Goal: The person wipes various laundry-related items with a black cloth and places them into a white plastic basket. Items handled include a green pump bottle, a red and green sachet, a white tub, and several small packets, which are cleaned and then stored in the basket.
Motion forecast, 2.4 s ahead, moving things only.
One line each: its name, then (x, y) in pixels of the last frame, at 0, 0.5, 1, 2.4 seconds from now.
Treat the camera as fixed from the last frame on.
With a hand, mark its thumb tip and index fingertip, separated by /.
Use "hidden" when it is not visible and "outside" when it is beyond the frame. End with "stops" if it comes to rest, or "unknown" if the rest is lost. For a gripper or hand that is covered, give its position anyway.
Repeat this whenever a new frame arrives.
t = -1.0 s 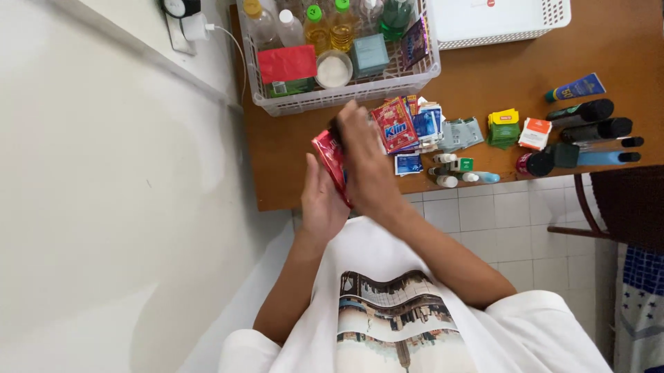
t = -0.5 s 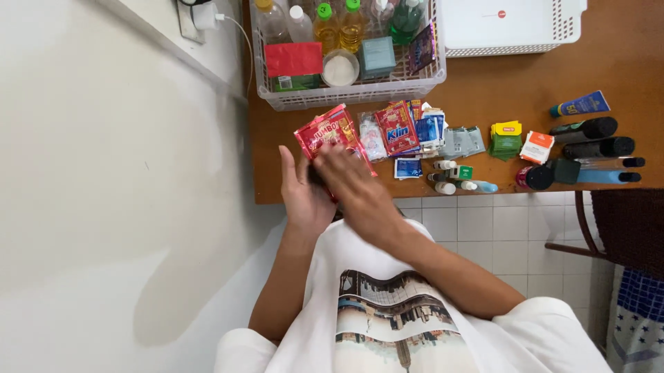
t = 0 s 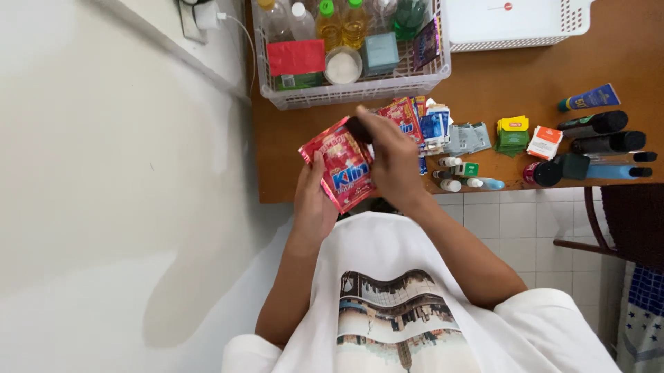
red Klin detergent sachet: (341, 166) (310, 153) (320, 158) (340, 161)
black cloth: (358, 130) (312, 195) (294, 186) (373, 165)
left hand: (311, 150)/(336, 132) (302, 137)/(323, 111) (325, 155)/(350, 123) (321, 137)/(326, 135)
right hand: (375, 149)/(360, 111) (338, 206)/(305, 191) (319, 202)/(298, 182) (350, 157)/(345, 149)

